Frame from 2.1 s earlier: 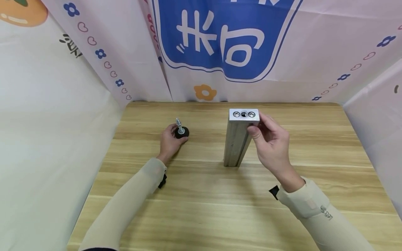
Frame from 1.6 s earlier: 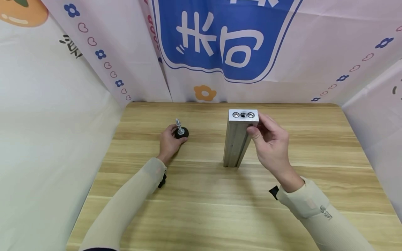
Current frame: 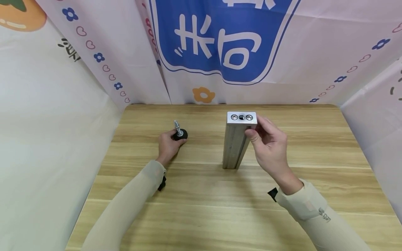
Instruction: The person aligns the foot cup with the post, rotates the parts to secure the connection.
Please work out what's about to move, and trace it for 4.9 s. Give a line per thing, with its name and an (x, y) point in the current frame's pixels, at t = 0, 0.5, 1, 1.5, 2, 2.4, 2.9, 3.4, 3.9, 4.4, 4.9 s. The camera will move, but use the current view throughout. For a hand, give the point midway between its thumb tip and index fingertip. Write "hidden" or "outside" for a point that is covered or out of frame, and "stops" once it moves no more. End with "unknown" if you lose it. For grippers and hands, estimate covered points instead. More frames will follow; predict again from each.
black foot cup with threaded metal stem: (180, 132) (179, 132) (179, 132) (179, 132) (180, 132) (179, 132) (179, 130) (182, 131) (184, 129) (186, 125) (186, 123)
left hand: (177, 134) (177, 134) (177, 134) (177, 134) (177, 133) (177, 134) (177, 133) (180, 133) (182, 131) (184, 128) (184, 126)

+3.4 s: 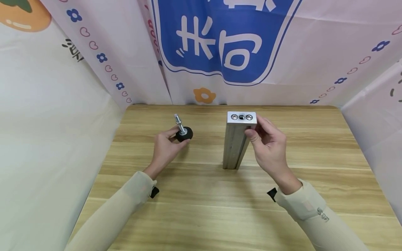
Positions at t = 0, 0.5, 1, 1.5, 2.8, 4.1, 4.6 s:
black foot cup with threaded metal stem: (183, 130) (185, 128) (187, 125) (187, 122) (192, 117) (199, 119) (201, 120)
left hand: (181, 133) (183, 131) (185, 128) (185, 125) (189, 121) (195, 122) (198, 123)

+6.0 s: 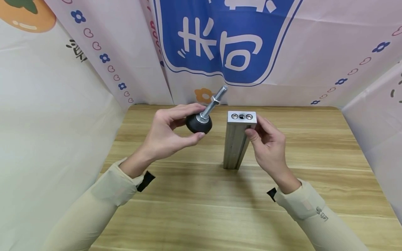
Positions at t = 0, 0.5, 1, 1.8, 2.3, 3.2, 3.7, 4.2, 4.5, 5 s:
black foot cup with threaded metal stem: (202, 118) (201, 117) (202, 115) (199, 111) (197, 108) (198, 106) (198, 106) (200, 105) stops
left hand: (198, 122) (196, 121) (195, 119) (190, 112) (186, 109) (185, 105) (185, 103) (187, 102) stops

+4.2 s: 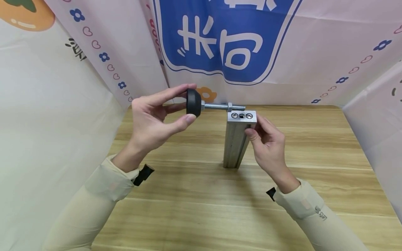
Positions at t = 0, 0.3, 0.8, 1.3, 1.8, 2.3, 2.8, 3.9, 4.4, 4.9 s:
black foot cup with threaded metal stem: (199, 104) (200, 104) (202, 104) (205, 99) (211, 94) (217, 90) (226, 83) (243, 83) (250, 82) (249, 81)
left hand: (186, 101) (187, 101) (189, 100) (194, 95) (201, 89) (210, 85) (222, 80) (244, 78) (251, 80) (250, 78)

